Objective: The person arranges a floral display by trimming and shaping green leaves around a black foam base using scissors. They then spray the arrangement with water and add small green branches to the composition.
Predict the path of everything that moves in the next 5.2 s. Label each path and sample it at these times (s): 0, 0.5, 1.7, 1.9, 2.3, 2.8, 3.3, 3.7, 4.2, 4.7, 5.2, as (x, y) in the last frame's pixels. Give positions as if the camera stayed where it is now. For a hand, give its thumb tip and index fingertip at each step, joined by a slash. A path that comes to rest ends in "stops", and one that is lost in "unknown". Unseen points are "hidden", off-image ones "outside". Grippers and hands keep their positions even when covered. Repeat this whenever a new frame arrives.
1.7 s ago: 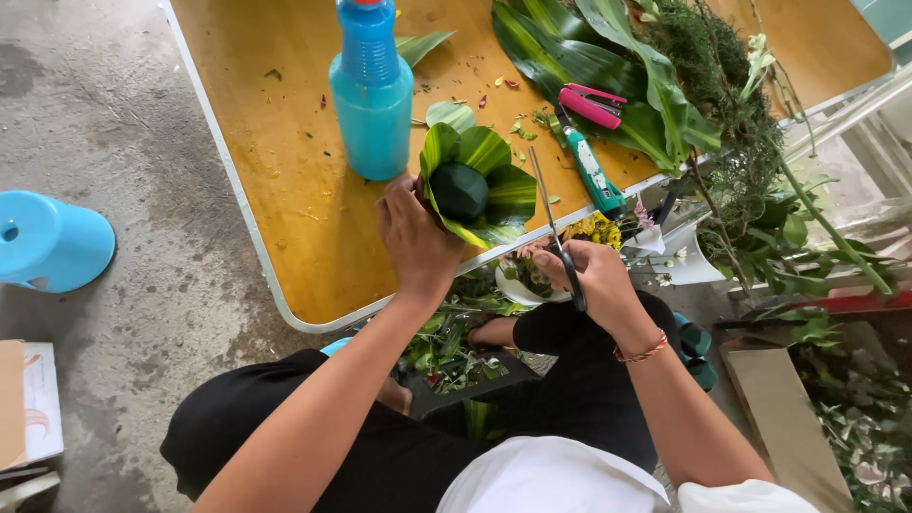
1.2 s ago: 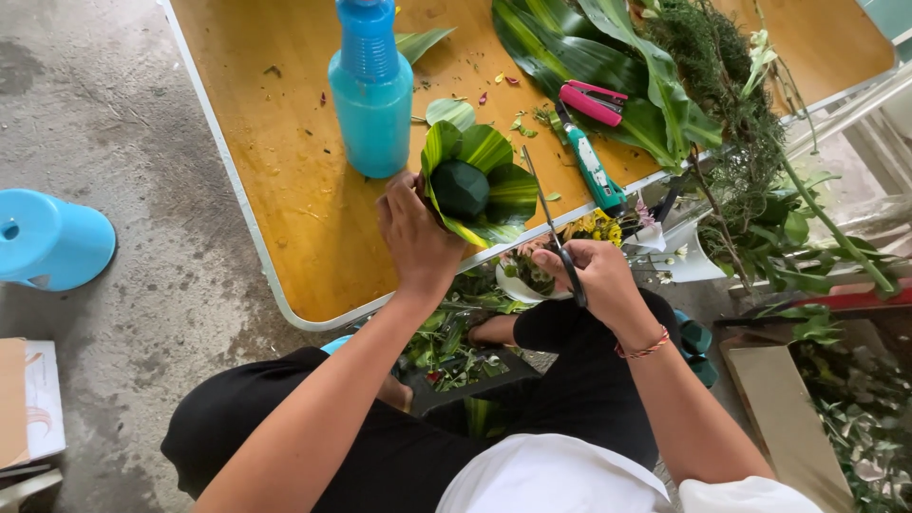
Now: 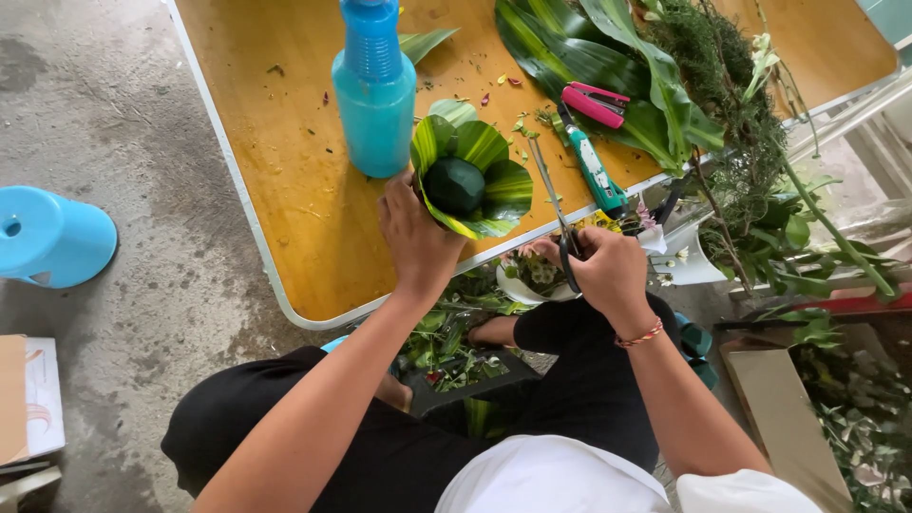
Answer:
black-handled scissors: (560, 222) (551, 216) (533, 197) (533, 197) (586, 196) (591, 224) (573, 219) (580, 218) (584, 215) (585, 214) (577, 230)
left hand: (476, 201)/(417, 173) (475, 202)/(416, 175) (477, 202)/(414, 175) (476, 201)/(415, 173) (464, 213)/(412, 174) (467, 253)/(431, 241) (469, 246)/(422, 218) (466, 249)/(421, 212) (463, 249)/(419, 211) (466, 251)/(420, 210) (470, 248)/(425, 217)
right hand: (553, 255)/(576, 263) (551, 242)/(572, 247) (539, 233)/(554, 228) (534, 229)/(553, 229) (561, 203)/(558, 232) (566, 233)/(563, 262) (557, 247)/(594, 270) (563, 242)/(604, 267) (572, 241)/(611, 265) (580, 237)/(618, 258) (555, 255)/(585, 276)

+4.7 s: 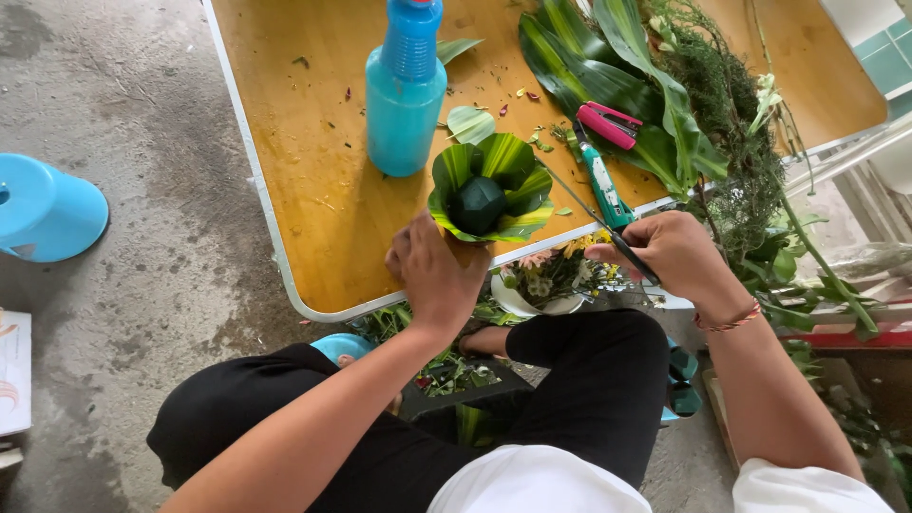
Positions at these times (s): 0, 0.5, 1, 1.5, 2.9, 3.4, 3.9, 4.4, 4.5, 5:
black-handled scissors: (601, 225) (591, 241) (578, 248) (570, 247) (589, 230) (564, 183) (551, 196) stops
left hand: (480, 252)/(439, 208) (484, 250)/(443, 216) (486, 250)/(443, 219) (485, 248)/(444, 219) (421, 183)/(412, 172) (455, 184)/(422, 171) (470, 197)/(420, 194) (449, 176)/(420, 184) (443, 176)/(420, 191) (444, 176)/(430, 188)
right hand: (593, 248)/(628, 271) (568, 263)/(594, 286) (558, 273)/(593, 296) (550, 261)/(584, 291) (575, 254)/(588, 272) (570, 211)/(581, 204) (556, 206)/(562, 191) (560, 124)/(554, 136) (533, 116)/(529, 137) (511, 162)/(514, 162)

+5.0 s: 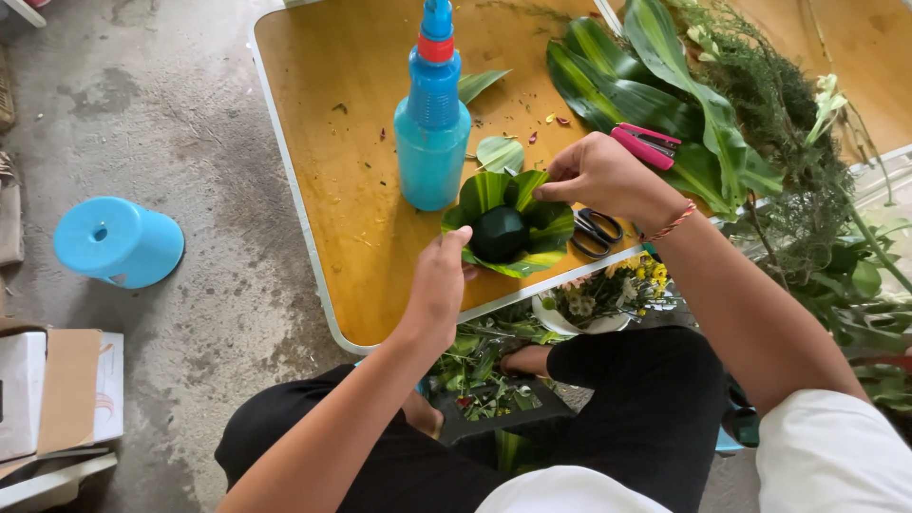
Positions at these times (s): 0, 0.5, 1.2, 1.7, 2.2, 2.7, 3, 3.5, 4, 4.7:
left hand: (471, 219)/(461, 226) (466, 218)/(450, 223) (491, 246)/(434, 215) (589, 409)/(623, 381) (543, 389)/(550, 355) (556, 421)/(558, 377) (501, 405)/(503, 372) (522, 382)/(519, 351) (536, 385)/(535, 349) (537, 400)/(537, 369)
right hand: (541, 198)/(544, 197) (550, 166)/(553, 163) (623, 367)/(635, 357) (611, 363)/(611, 340) (612, 349)/(591, 357) (585, 371)/(595, 387) (733, 261)/(731, 260) (717, 171)/(762, 158) (747, 151)/(755, 150) (709, 174)/(754, 176)

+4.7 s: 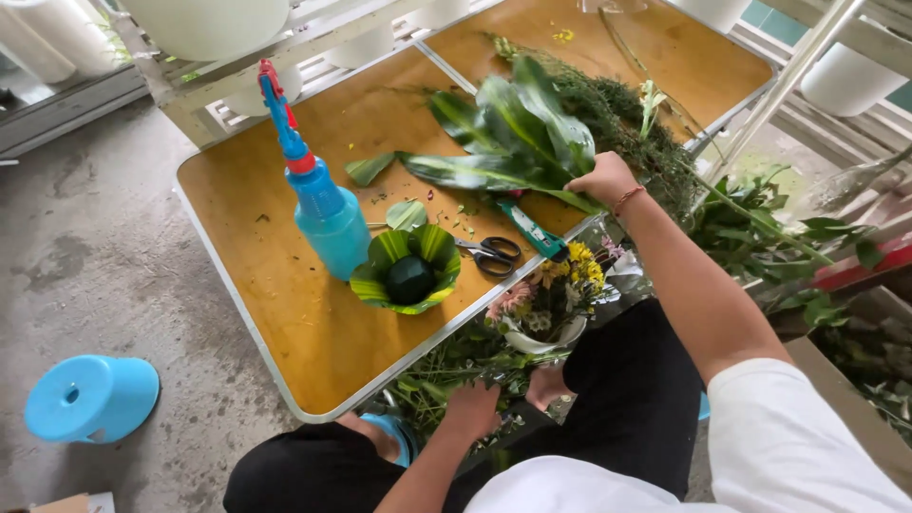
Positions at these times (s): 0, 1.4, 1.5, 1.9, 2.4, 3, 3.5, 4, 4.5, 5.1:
bunch of long green leaves: (513, 140) (592, 253) (581, 258) (560, 277) (534, 267) (543, 266) (548, 262) (538, 169) (617, 202) (519, 338)
left hand: (500, 418)/(494, 390) (561, 330)/(537, 316) (533, 313)/(548, 311) (538, 326)/(536, 324) (525, 303)/(527, 308) (565, 324)/(558, 312) (561, 308)/(537, 290) (535, 241)/(517, 207) (573, 292)/(575, 275) (494, 452)/(479, 423)
right hand: (562, 189)/(592, 181) (618, 317)/(623, 306) (593, 344)/(600, 325) (615, 339)/(614, 322) (591, 354)/(593, 325) (554, 357)/(557, 335) (559, 335)/(560, 305) (535, 250)/(544, 212) (629, 292)/(629, 252) (483, 345)/(506, 356)

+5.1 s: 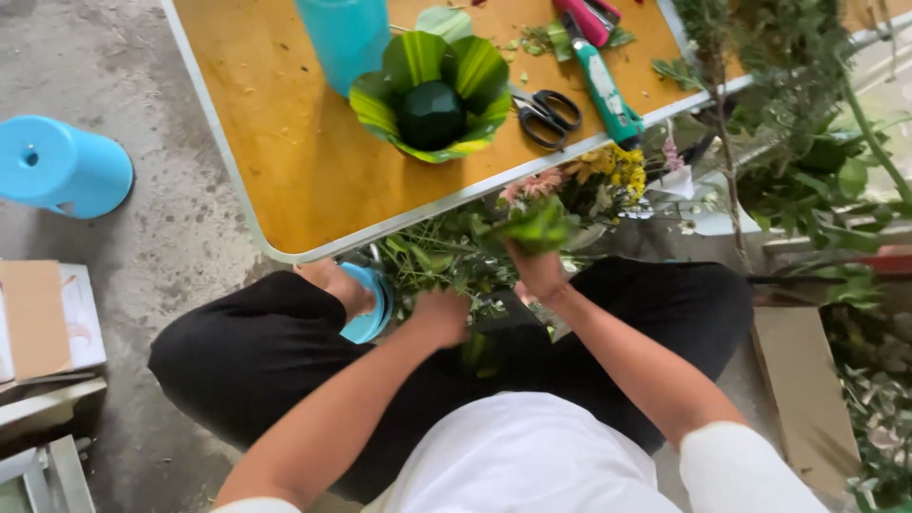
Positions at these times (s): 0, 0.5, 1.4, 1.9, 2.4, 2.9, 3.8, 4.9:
blue spray bottle: (345, 26) (345, 26) (345, 26) (276, 163) (179, 358) (459, 291) (426, 293) (422, 301)
left hand: (470, 335)/(462, 304) (473, 319)/(471, 308) (438, 199)/(410, 202) unknown
right hand: (490, 226)/(511, 244) (445, 202)/(451, 189) (475, 265)/(453, 228) (500, 295)/(513, 246) (498, 277)/(492, 232) (512, 259)/(501, 219) (512, 260)/(501, 231) (513, 275)/(496, 246)

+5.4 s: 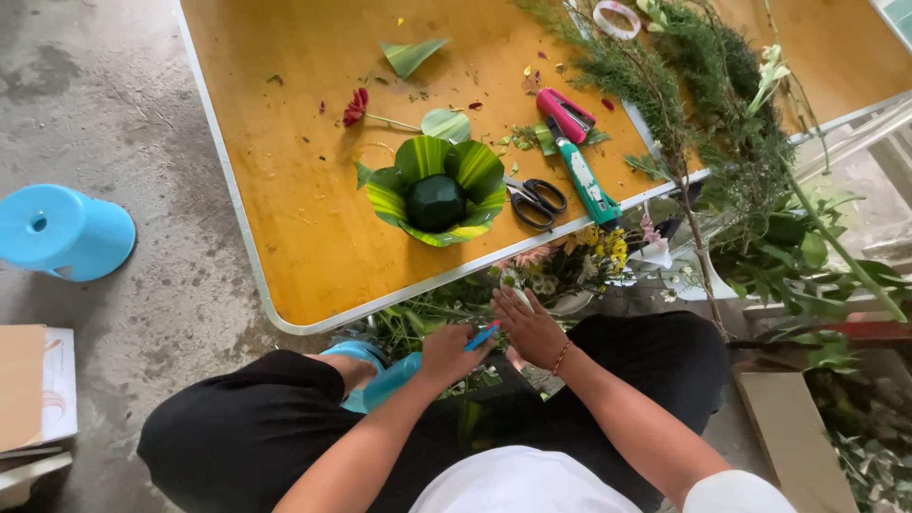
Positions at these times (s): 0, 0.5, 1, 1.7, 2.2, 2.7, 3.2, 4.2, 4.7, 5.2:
left hand: (493, 347)/(475, 350) (482, 334)/(467, 342) (476, 343)/(461, 351) (477, 348)/(463, 356) (473, 336)/(456, 348) (476, 335)/(463, 348) (476, 330)/(462, 340) (461, 334)/(456, 340) (478, 334)/(460, 332) (469, 337)/(461, 340)
right hand: (507, 335)/(489, 302) (495, 330)/(487, 303) (487, 272)/(494, 290) (484, 283)/(493, 299) (473, 309)/(495, 301) (481, 278)/(490, 299) (475, 297)/(498, 298) (476, 329)/(450, 303) (500, 312)/(469, 297) (493, 327)/(461, 313)

